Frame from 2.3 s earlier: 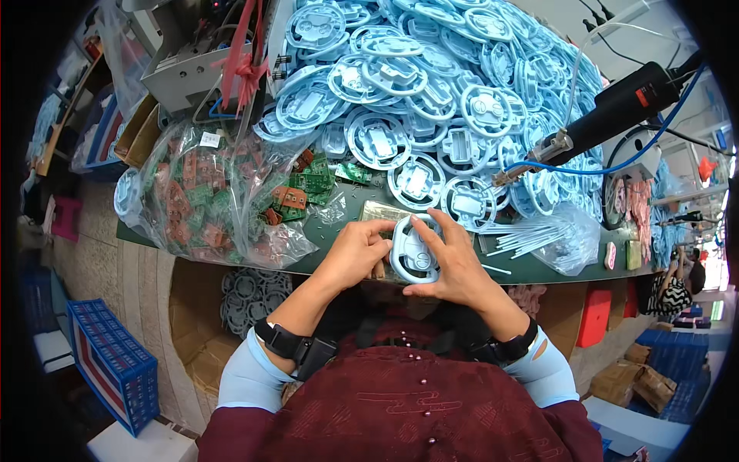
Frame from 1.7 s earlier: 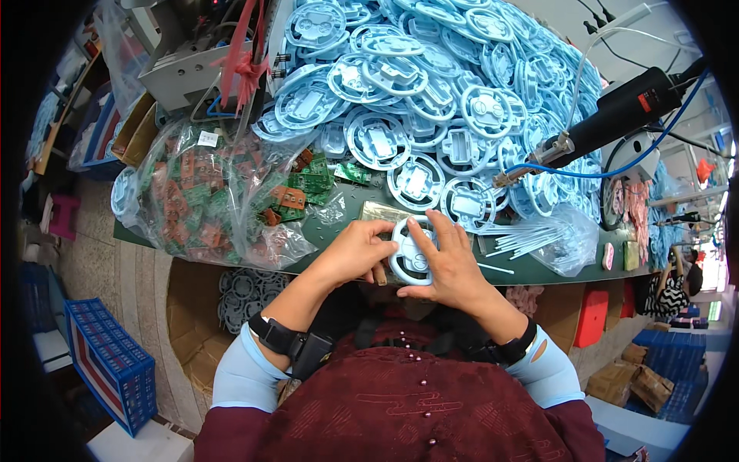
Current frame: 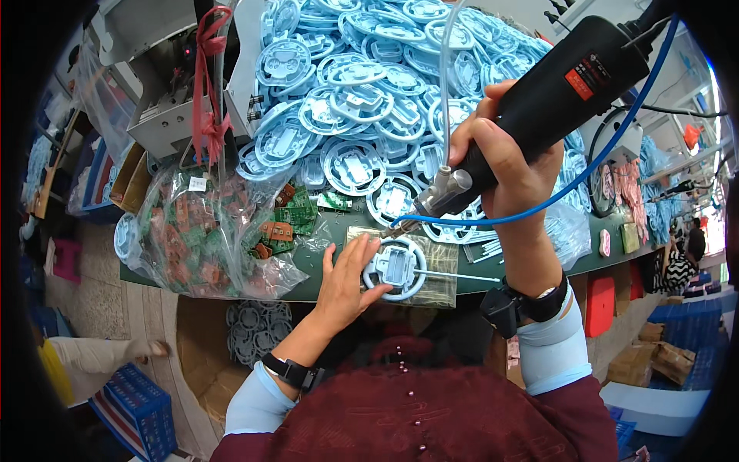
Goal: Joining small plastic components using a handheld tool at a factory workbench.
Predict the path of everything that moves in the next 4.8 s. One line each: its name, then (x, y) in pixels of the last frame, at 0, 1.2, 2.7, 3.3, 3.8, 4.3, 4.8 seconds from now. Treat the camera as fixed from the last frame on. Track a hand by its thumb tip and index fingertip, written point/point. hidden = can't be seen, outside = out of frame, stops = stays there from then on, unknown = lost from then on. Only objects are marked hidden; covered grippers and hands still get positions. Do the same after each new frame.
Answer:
black electric screwdriver: (540, 106) (501, 106) (612, 164) (548, 185) (589, 172) (548, 158) (585, 172)
blue toy steering wheel with antenna: (395, 268) (395, 269) (395, 260) (391, 253) (400, 258) (395, 255) (389, 263)
left hand: (386, 287)/(371, 240) (392, 297)/(360, 234) (396, 293)/(388, 242) (401, 288)/(390, 234) (406, 289)/(400, 232) (405, 289)/(403, 235) (411, 295)/(424, 276)
right hand: (476, 126)/(483, 85) (415, 144)/(429, 85) (588, 151)/(585, 96) (455, 210)/(475, 163) (528, 181)/(538, 126) (477, 181)/(491, 136) (530, 173)/(539, 128)

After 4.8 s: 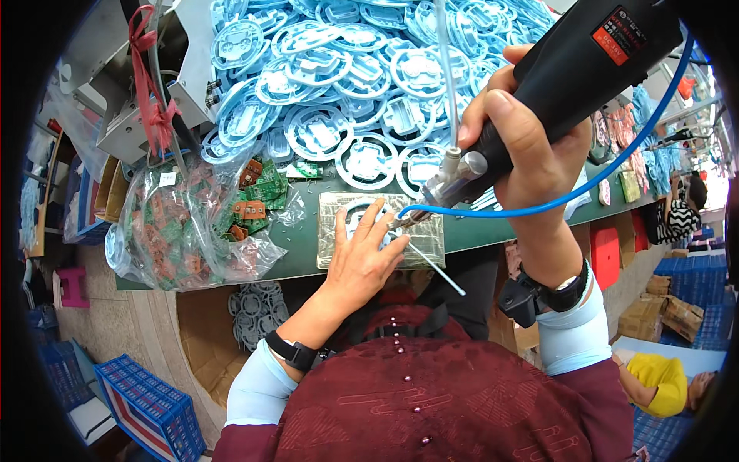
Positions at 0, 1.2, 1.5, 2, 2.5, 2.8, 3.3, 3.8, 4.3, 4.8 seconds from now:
black electric screwdriver: (560, 87) (565, 42) (542, 43) stops
blue toy steering wheel with antenna: (369, 228) (347, 228) (351, 228) (379, 230) (384, 234) (384, 231) (377, 219) (326, 280) hidden hidden
blue steering wheel back shell: (367, 161) (367, 161) (367, 161) (367, 161) (367, 161) (367, 161) (367, 161) (367, 161) (358, 164) (408, 211)
left hand: (398, 259)/(408, 237) (336, 257)/(330, 215) (343, 251)/(334, 216) (368, 255)/(363, 219) (370, 258)/(374, 221) (374, 254)/(376, 221) (368, 229)/(379, 231) (325, 307)/(310, 262) (285, 260)/(283, 247) (265, 214)/(264, 204)
right hand: (492, 97)/(498, 49) (514, 102)/(539, 63) (447, 210)/(459, 204) (387, 246)/(397, 243) (390, 250)/(406, 245) (390, 243)/(407, 241) (395, 246)/(396, 213) (403, 229)/(398, 210) (374, 184)/(384, 179) (424, 245)/(418, 220)

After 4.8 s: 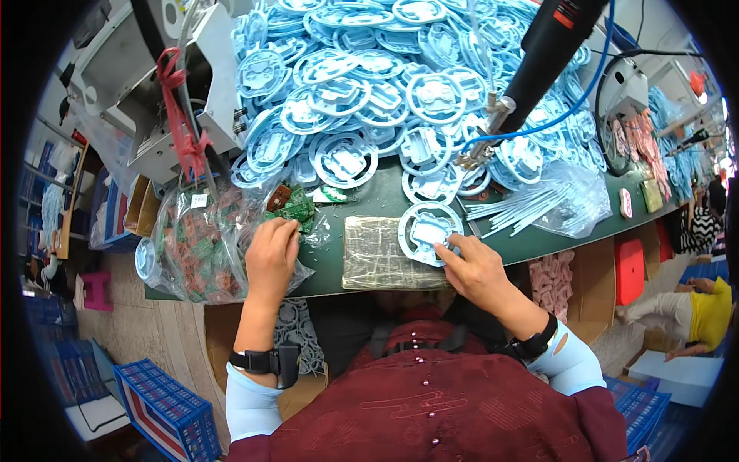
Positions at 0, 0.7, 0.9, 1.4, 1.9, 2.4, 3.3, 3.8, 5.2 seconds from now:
blue steering wheel back shell: (431, 233) (419, 242) (419, 242) (416, 247) (417, 247) (417, 249) (418, 248) (412, 250) (412, 252)
small brown circuit board: (277, 223) (376, 254) (366, 249) (408, 249) stops
thin blue plastic antenna stick: hidden hidden hidden hidden hidden hidden (498, 230) (473, 246) (470, 246)
left hand: (295, 235)/(294, 226) (375, 258)/(378, 247) (366, 253)/(367, 243) (404, 252)/(408, 243) (403, 250)/(406, 242) (401, 273)/(409, 245) (419, 287)/(411, 244) (417, 286)/(405, 247) (416, 291)/(406, 249)
right hand: (447, 266)/(441, 242) (448, 265)/(435, 249) (442, 269)/(435, 253) (438, 281)/(428, 267) (435, 282)/(425, 268) (436, 284)/(427, 269) (507, 237)/(507, 229) (456, 250)/(451, 244) (448, 255)/(447, 249)

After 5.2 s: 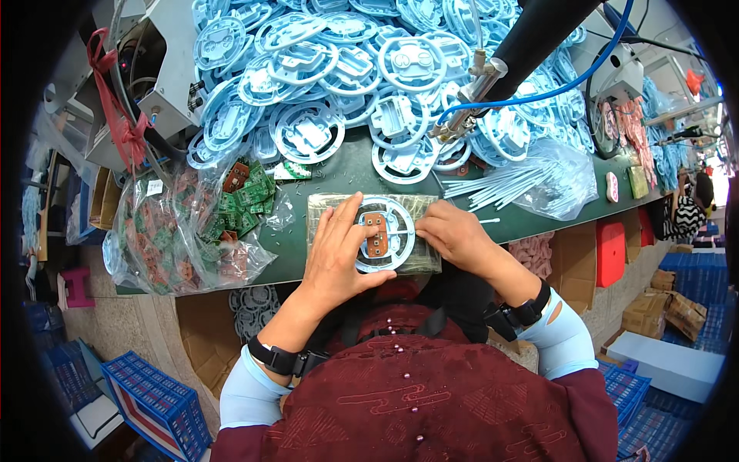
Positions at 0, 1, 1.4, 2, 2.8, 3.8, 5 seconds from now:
black electric screwdriver: (533, 38) (587, 23) (565, 69) (520, 51) (517, 33) (555, 93) (575, 108)
small brown circuit board: (375, 233) (377, 232) (377, 234) (375, 237) hidden (375, 214) hidden
left hand: (386, 274)/(374, 229) (390, 272)/(374, 228) (389, 272)/(375, 213) (388, 273)/(372, 224) unknown
right hand: (421, 235)/(420, 229) (541, 41)/outside (478, 96)/(476, 17) (422, 109)/(428, 28) (422, 54)/outside (445, 126)/(456, 25) (470, 133)/(485, 50)

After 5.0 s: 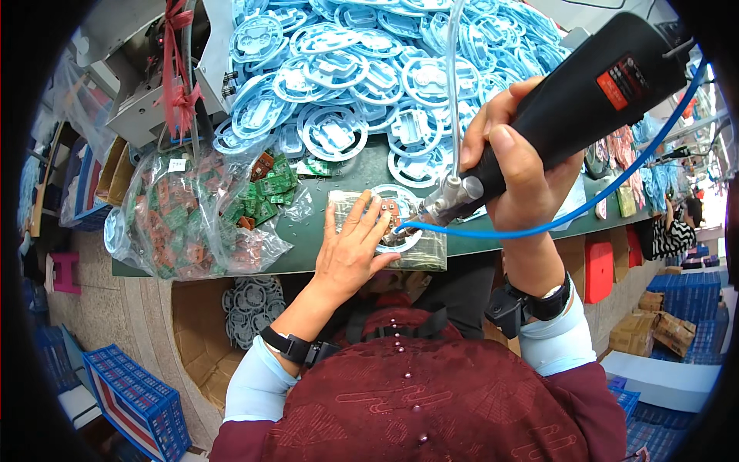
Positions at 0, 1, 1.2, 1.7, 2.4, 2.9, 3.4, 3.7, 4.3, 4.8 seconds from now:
black electric screwdriver: (562, 113) (550, 67) (544, 37) stops
blue steering wheel front cover: (324, 39) (324, 39) (326, 35) (369, 145) (396, 260) (405, 211) (401, 215) (388, 221) stops
right hand: (492, 129)/(504, 75) (511, 111)/(525, 82) (510, 147)/(526, 120) (427, 227)/(446, 157) (406, 310)/(383, 220) (397, 247)/(419, 172) (399, 260)/(404, 181) (392, 267)/(392, 189) unknown

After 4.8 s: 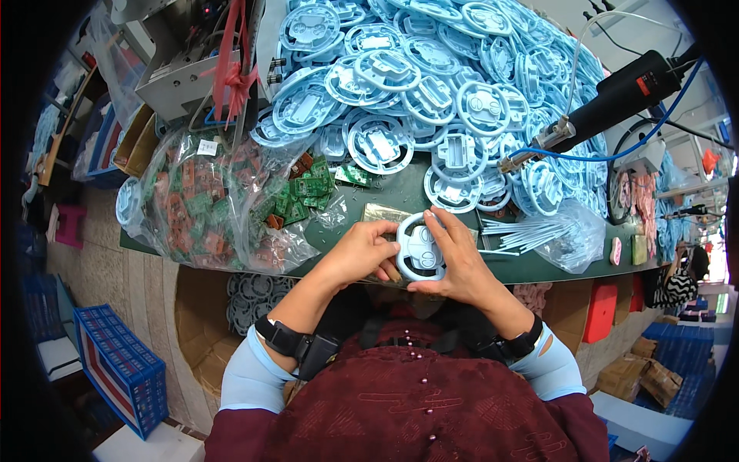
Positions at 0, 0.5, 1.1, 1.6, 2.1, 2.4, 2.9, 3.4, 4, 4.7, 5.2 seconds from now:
black electric screwdriver: (615, 104) (615, 104) (618, 98) (635, 129) (618, 134) (619, 144) (665, 188) (582, 142) (652, 263) (616, 233) (614, 257)
blue steering wheel back shell: (421, 249) (422, 249) (436, 255) (424, 263) (425, 263) (427, 262) (426, 251) stops
thin blue plastic antenna stick: (494, 253) (493, 254) (514, 263) (495, 272) (487, 281) (489, 281) (482, 256) (475, 255) (496, 275) (488, 277) hidden
blue steering wheel front cover: (424, 246) (424, 248) (449, 270) (432, 271) (430, 268) (433, 267) (431, 260) (430, 261) (437, 276) (439, 286) (441, 275)
left hand: (399, 245)/(403, 232) (405, 252)/(400, 236) (392, 257)/(410, 244) (395, 273)/(400, 226) (404, 288)/(408, 242) (405, 289)/(406, 243) (411, 274)/(399, 230) (412, 275)/(405, 221) (420, 269)/(413, 215) (424, 267)/(424, 225) (423, 270)/(416, 219)
right hand: (415, 288)/(429, 213) (407, 285)/(426, 214) (584, 126)/(586, 93) (556, 121)/(564, 68) (551, 131)/(562, 82) (541, 144)/(554, 104) (571, 150)/(587, 75) (484, 135)/(507, 91) (554, 197)/(587, 149) (516, 185)/(550, 147) (503, 224)/(538, 175)

